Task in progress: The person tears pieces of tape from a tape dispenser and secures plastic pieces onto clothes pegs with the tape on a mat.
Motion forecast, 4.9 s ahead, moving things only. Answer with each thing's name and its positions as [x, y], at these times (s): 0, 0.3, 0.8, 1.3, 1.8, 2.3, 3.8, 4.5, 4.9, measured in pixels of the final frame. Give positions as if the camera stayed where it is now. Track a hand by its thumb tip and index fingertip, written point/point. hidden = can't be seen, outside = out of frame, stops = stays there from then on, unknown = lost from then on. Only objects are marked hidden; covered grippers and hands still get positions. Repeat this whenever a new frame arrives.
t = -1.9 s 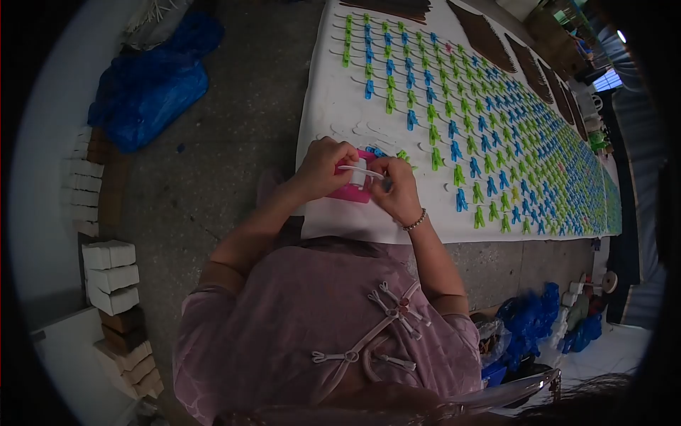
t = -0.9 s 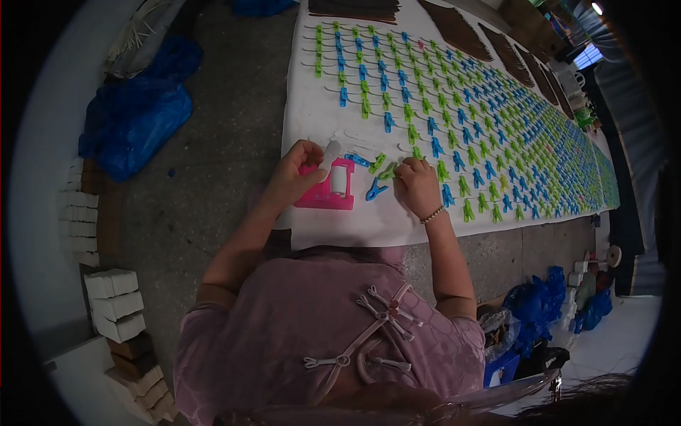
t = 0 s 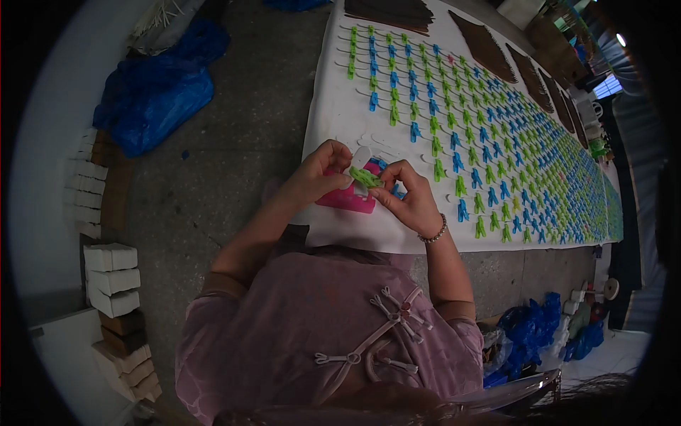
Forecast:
green clothes peg: [365, 178] [367, 155] [354, 127] [352, 100] [351, 84] stops
white plastic strip: [359, 162] [363, 140] [352, 115] [355, 86] hidden hidden [341, 83] stops
white plastic strip: hidden hidden hidden hidden hidden hidden [352, 172] [373, 179] [380, 169]
left hand: [348, 181]/[349, 158] [339, 161]/[333, 138] [351, 148]/[356, 136] [344, 94]/[344, 95] [350, 89]/[351, 91] [346, 103]/[352, 96] [341, 169]/[341, 163] [354, 182]/[351, 175] [368, 184]/[363, 178]
right hand: [372, 194]/[386, 182] [363, 179]/[380, 168] [353, 152]/[366, 141] [406, 202]/[419, 198] [407, 206]/[415, 206] [407, 205]/[414, 205] [365, 182]/[363, 175] [390, 185]/[390, 175] [381, 178]/[388, 161]

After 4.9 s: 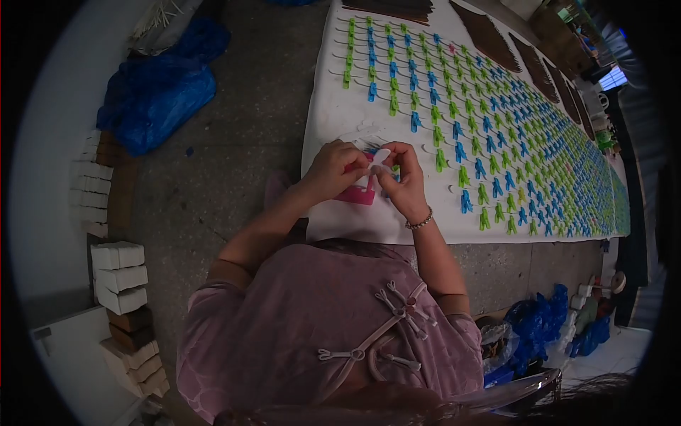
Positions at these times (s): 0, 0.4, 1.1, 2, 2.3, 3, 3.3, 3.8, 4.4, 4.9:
blue clothes peg: [395, 180] [395, 180] [395, 180] [399, 181] [398, 189] [403, 179] [441, 192] [445, 185] stops
white plastic strip: [378, 160] [360, 160] [364, 171] [359, 157] [370, 168] [393, 161] [430, 178] [436, 174] stops
white plastic strip: hidden hidden hidden hidden hidden hidden hidden hidden [402, 145] [368, 115]
left hand: [366, 175]/[360, 169] [351, 170]/[351, 150] [353, 173]/[352, 160] [354, 173]/[354, 151] [364, 184]/[367, 159] [370, 183]/[379, 153] [371, 153]/[373, 133] [374, 134]/[377, 124] [401, 149]/[407, 141] [382, 101]/[386, 92]
right hand: [378, 168]/[385, 151] [362, 174]/[364, 157] [381, 179]/[382, 166] [410, 195]/[410, 186] [405, 204]/[413, 200] [406, 197]/[409, 197] [445, 204]/[437, 204] [452, 195]/[443, 195] [449, 193]/[441, 209] [425, 189]/[423, 202]

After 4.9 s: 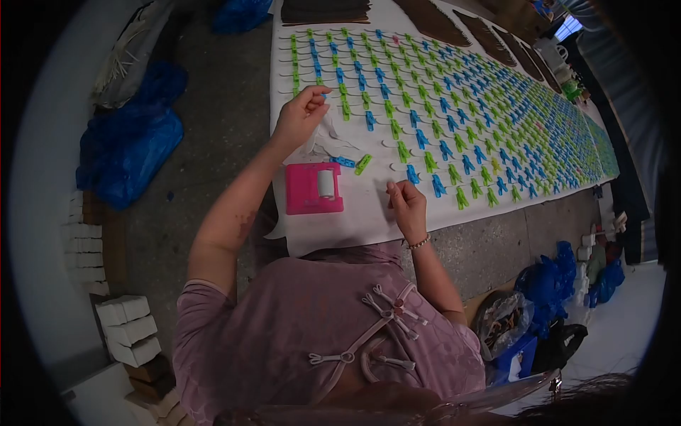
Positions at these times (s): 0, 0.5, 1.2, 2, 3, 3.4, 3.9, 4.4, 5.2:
green clothes peg: [363, 164] [363, 164] [363, 164] [363, 164] [363, 164] [363, 164] [363, 159] [362, 170] [334, 184]
white plastic strip: [318, 126] [316, 162] [320, 181] [334, 168] [330, 182] [350, 174] [311, 162] [314, 164] [326, 170]
left hand: [328, 109]/[330, 100] [300, 157]/[301, 146] [304, 183]/[301, 177] [326, 186]/[321, 182] [314, 186]/[310, 175] [338, 185]/[337, 173] [308, 178]/[301, 161] [311, 186]/[308, 162] [319, 195]/[319, 171]
right hand: [390, 183]/[392, 196] [334, 175]/[332, 166] [342, 185]/[340, 179] [335, 184]/[336, 161] [344, 187]/[340, 176] [356, 179]/[354, 164] [359, 162]/[371, 172] [368, 182]/[377, 181] [342, 197]/[353, 183]

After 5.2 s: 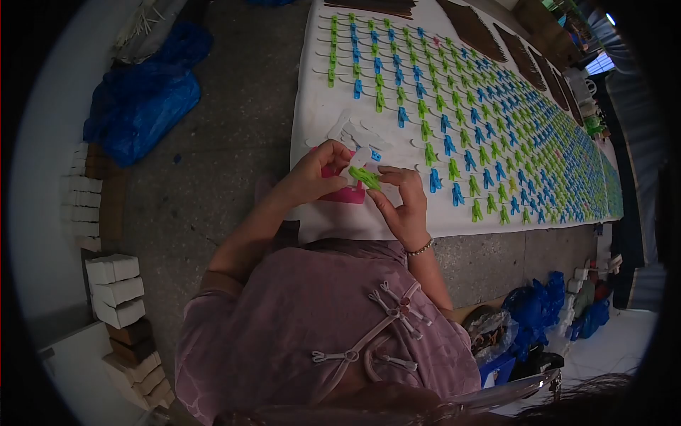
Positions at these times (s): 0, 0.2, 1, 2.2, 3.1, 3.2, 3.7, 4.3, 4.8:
green clothes peg: [365, 177] [367, 173] [426, 138] [407, 139] stops
white plastic strip: [359, 161] [362, 157] [413, 131] [395, 131] stops
white plastic strip: hidden hidden hidden [352, 131] [360, 134] [362, 135] [357, 142] [339, 164] [353, 169]
left hand: [346, 184]/[350, 160] [349, 182]/[351, 159] [380, 144]/[382, 129] [346, 135]/[352, 122] [294, 122]/[292, 113] [287, 131]/[285, 127] [341, 139]/[343, 128] [327, 159]/[330, 152] [337, 169]/[333, 165]
right hand: [371, 191]/[384, 179] [378, 190]/[385, 180] [427, 147]/[434, 150] [405, 150]/[414, 147] [366, 148]/[367, 149] [369, 151]/[371, 152] [367, 160]/[368, 156] [354, 172]/[350, 166] [370, 177]/[367, 168]

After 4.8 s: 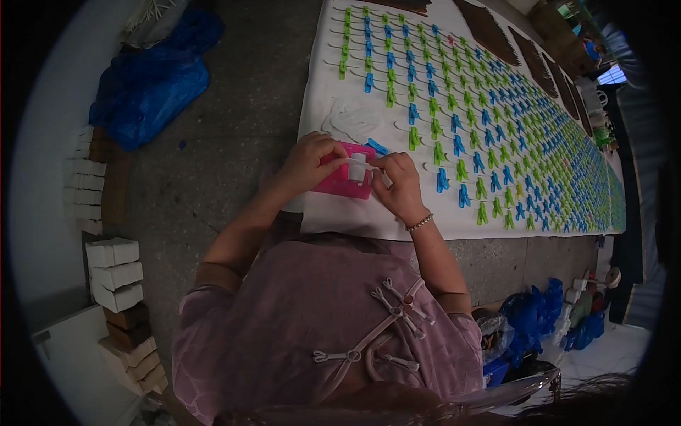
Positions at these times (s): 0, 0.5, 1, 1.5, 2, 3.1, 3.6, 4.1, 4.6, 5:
blue clothes peg: [377, 147] [377, 147] [377, 147] [377, 147] [377, 147] [394, 159] [373, 175] [373, 185] [447, 213] [448, 208]
white plastic strip: [361, 164] [381, 157] [355, 153] [362, 163] [382, 160] [350, 155] [361, 159] [366, 168] [440, 200] [441, 195]
left hand: [345, 163]/[340, 158] [365, 168]/[360, 162] [350, 160]/[349, 142] [347, 163]/[345, 151] [369, 166]/[370, 153] [345, 175]/[349, 149] [355, 184]/[359, 158] [353, 190]/[356, 164] [348, 168]/[353, 138] [334, 157]/[336, 135]
right hand: [377, 173]/[375, 164] [380, 159]/[386, 142] [358, 167]/[361, 149] [376, 172]/[376, 158] [397, 164]/[394, 146] [402, 171]/[407, 152] [384, 187]/[387, 171] [383, 201]/[390, 190] [445, 226]/[452, 229] [447, 217]/[453, 221]

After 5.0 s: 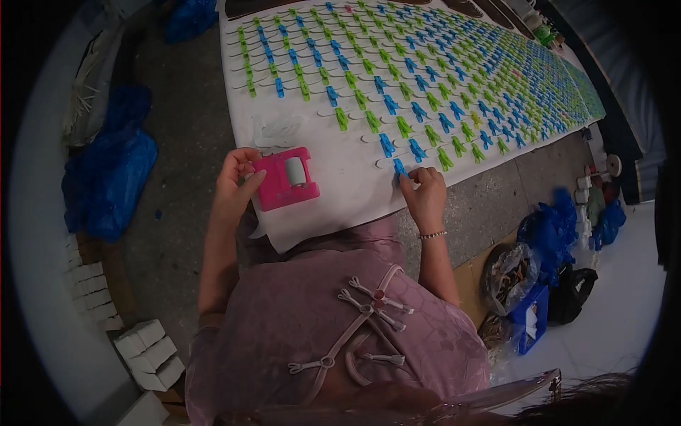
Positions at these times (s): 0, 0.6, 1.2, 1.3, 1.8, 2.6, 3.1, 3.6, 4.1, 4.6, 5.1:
white plastic strip: hidden [269, 146] [276, 156] [275, 161] [275, 170] [300, 151] [279, 163] [296, 167] [317, 158] [389, 224] [419, 235]
left hand: [263, 174]/[257, 153] [260, 145]/[252, 136] [255, 153]/[252, 148] [256, 160]/[253, 153] [258, 174]/[254, 169] [294, 170]/[286, 170] [271, 171]/[263, 156] [278, 174]/[271, 164] [314, 171]/[309, 157] [381, 234]/[387, 214] [410, 241]/[422, 228]
right hand: [404, 178]/[412, 180] [389, 168]/[400, 165] [297, 161]/[295, 153] [296, 167]/[294, 159] [299, 170]/[294, 164] [302, 158]/[299, 138] [289, 172]/[285, 155] [312, 169]/[304, 157] [332, 156]/[319, 141] [490, 229]/[492, 223] [418, 240]/[416, 238]

